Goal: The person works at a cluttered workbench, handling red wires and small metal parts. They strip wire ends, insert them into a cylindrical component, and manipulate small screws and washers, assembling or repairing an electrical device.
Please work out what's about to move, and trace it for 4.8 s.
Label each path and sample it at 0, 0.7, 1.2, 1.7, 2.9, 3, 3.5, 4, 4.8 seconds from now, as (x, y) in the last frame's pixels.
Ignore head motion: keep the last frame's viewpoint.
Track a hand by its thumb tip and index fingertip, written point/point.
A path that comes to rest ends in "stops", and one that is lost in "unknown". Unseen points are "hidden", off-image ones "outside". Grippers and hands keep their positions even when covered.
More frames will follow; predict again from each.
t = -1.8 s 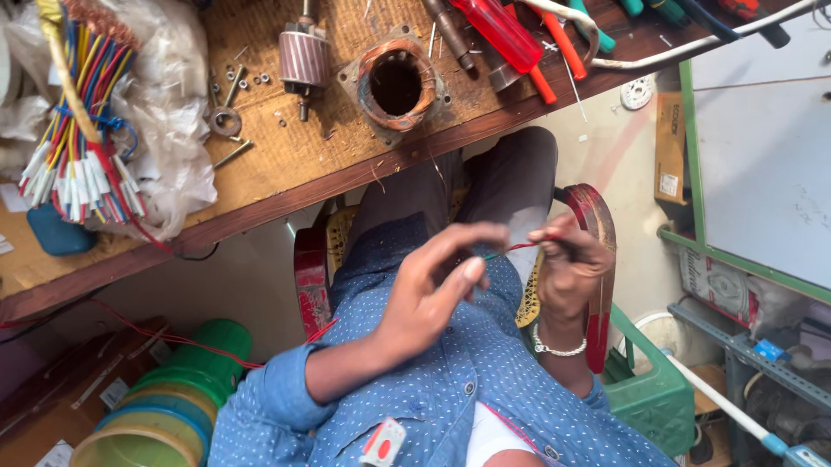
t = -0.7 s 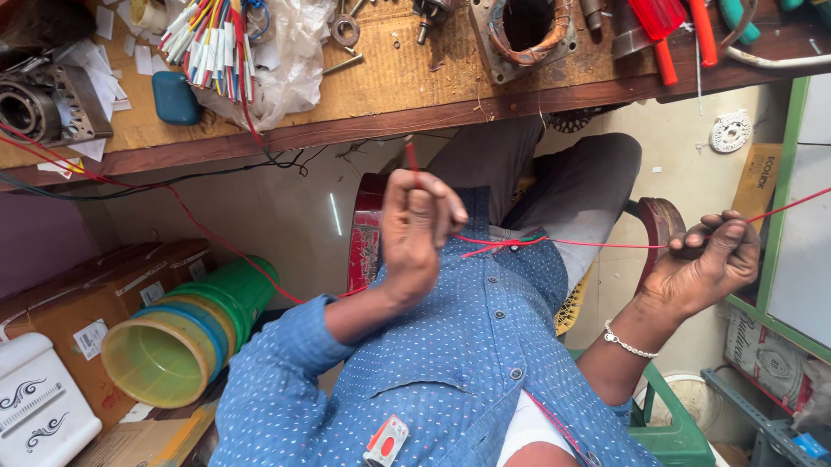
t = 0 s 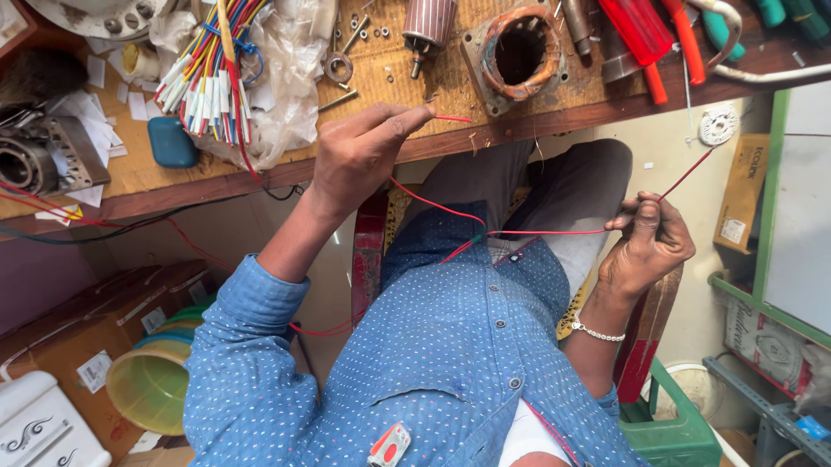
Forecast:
red twin-lead test wire with green tape: (483, 235) (485, 211) (482, 210) (509, 211) (500, 217) (493, 220) (481, 217) (479, 242) (499, 195)
left hand: (407, 128)/(428, 108) (404, 119)/(429, 97) (407, 113)/(430, 95) (403, 115)/(425, 97) (396, 118)/(421, 98) (390, 122)/(417, 97) (389, 119)/(408, 99) (393, 131)/(399, 107) (532, 214)/(531, 194)
right hand: (647, 199)/(642, 194) (614, 139)/(605, 131) (619, 137)/(615, 126) (642, 41)/(659, 20) (622, 52)/(634, 30) (615, 45)/(625, 29) (610, 48)/(614, 22) (681, 72)/(695, 58) (550, 193)/(537, 187)

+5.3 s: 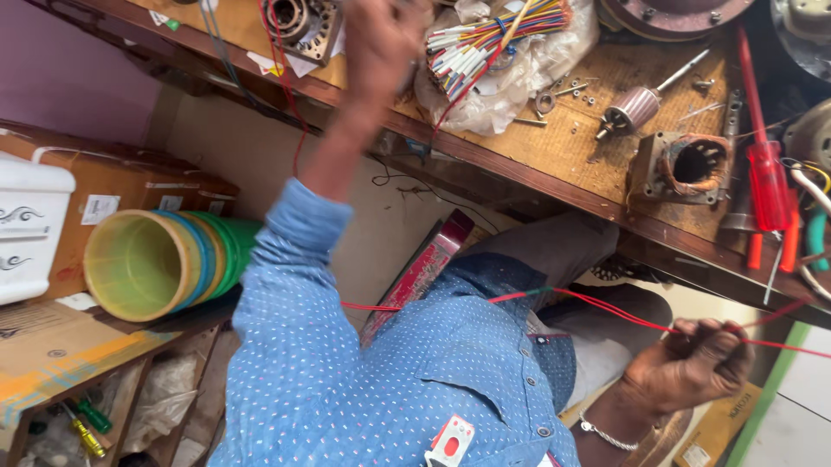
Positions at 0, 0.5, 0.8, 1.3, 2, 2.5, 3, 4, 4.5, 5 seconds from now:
red twin-lead test wire with green tape: (543, 289) (539, 295) (543, 293) (552, 304) (550, 310) (564, 316) (563, 309) (567, 298) (542, 269) (540, 260)
right hand: (732, 335)/(731, 330) (720, 359)/(715, 355) (725, 365)/(724, 364) (732, 401)/(735, 396) (729, 419)/(729, 414) (735, 435)/(738, 426) (724, 417)/(718, 408) (665, 331)/(659, 320) (712, 338)/(720, 336) (677, 271)/(682, 259)

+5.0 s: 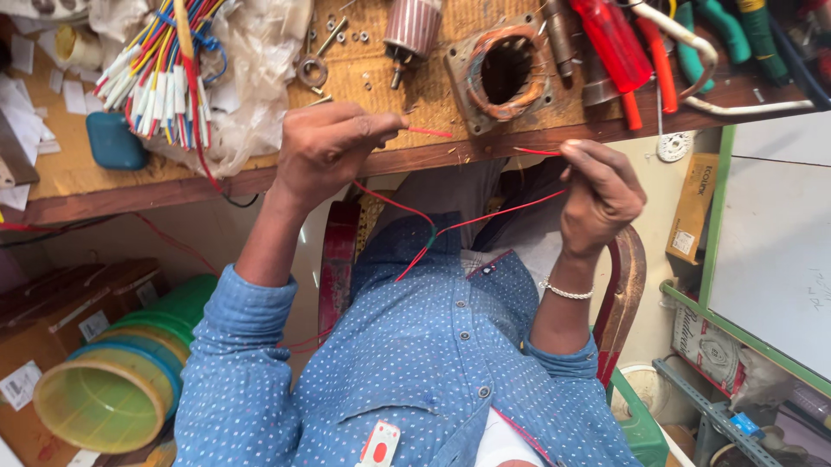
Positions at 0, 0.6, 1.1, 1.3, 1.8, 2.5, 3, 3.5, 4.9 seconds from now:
red twin-lead test wire with green tape: (432, 237) (454, 239) (473, 227) (470, 223) (468, 235) (466, 246) (466, 239) (468, 237) (456, 240)
left hand: (388, 134)/(401, 119) (387, 135)/(400, 118) (381, 133)/(397, 118) (377, 129)/(396, 114) (372, 123)/(394, 111) (379, 122)/(397, 107) (377, 120)/(397, 104) (375, 117)/(396, 103) (371, 114)/(395, 101)
right hand: (575, 153)/(571, 145) (631, 128)/(640, 117) (617, 42)/(630, 18) (611, 54)/(621, 26) (606, 68)/(618, 45) (619, 99)/(636, 88) (601, 57)/(617, 40) (612, 58)/(629, 42) (588, 60)/(604, 49)

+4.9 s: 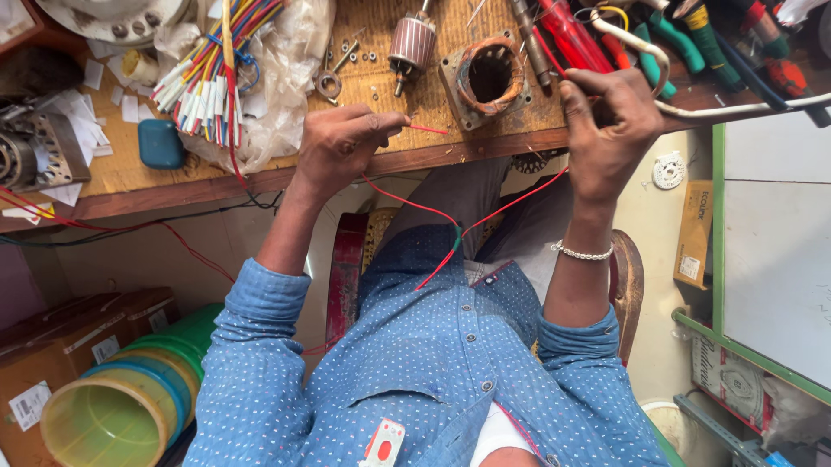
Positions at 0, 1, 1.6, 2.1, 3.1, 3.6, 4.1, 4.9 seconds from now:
red twin-lead test wire with green tape: (458, 237) (441, 245) (456, 238) (470, 237) (465, 239) (462, 242) (463, 240) (461, 235)
left hand: (385, 129)/(406, 116) (379, 134)/(394, 119) (395, 140)/(410, 122) (395, 134)/(412, 124) (394, 139)/(413, 127) stops
right hand: (563, 83)/(575, 73) (547, 89)/(552, 80) (577, 90)/(586, 80) (572, 91)/(584, 82) (562, 96)/(573, 87) (563, 95)/(575, 88) (568, 96)/(581, 87) (565, 102)/(574, 94)

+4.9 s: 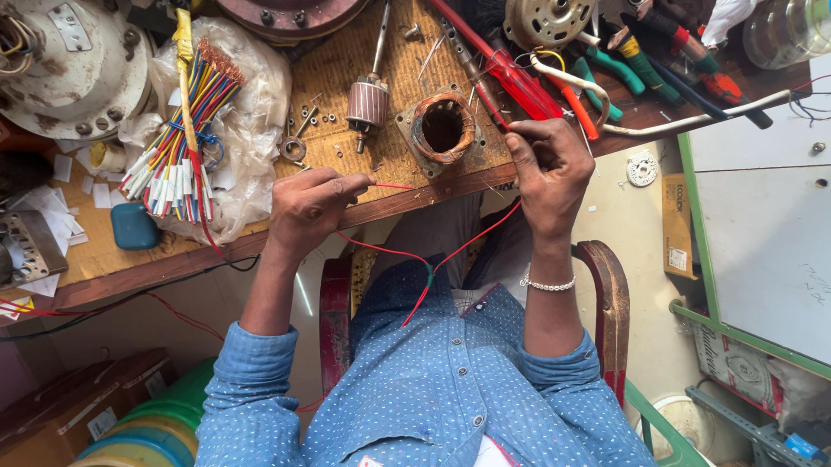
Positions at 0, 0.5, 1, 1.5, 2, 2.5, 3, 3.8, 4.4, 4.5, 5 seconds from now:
right hand: (508, 135)/(515, 127) (512, 135)/(518, 125) (529, 157)/(538, 146) (522, 182)/(528, 175) (529, 140)/(532, 124) (509, 134)/(515, 123) (512, 134)/(517, 122) (504, 134)/(507, 122) stops

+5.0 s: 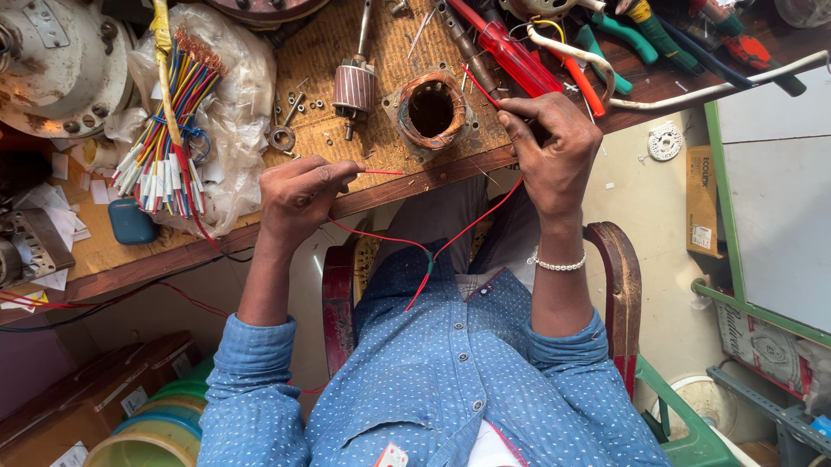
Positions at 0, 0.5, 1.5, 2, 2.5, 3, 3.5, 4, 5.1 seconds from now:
right hand: (501, 113)/(505, 99) (499, 118)/(504, 104) (524, 116)/(528, 105) (517, 114)/(524, 104) (494, 112)/(500, 99) (496, 114)/(504, 103) stops

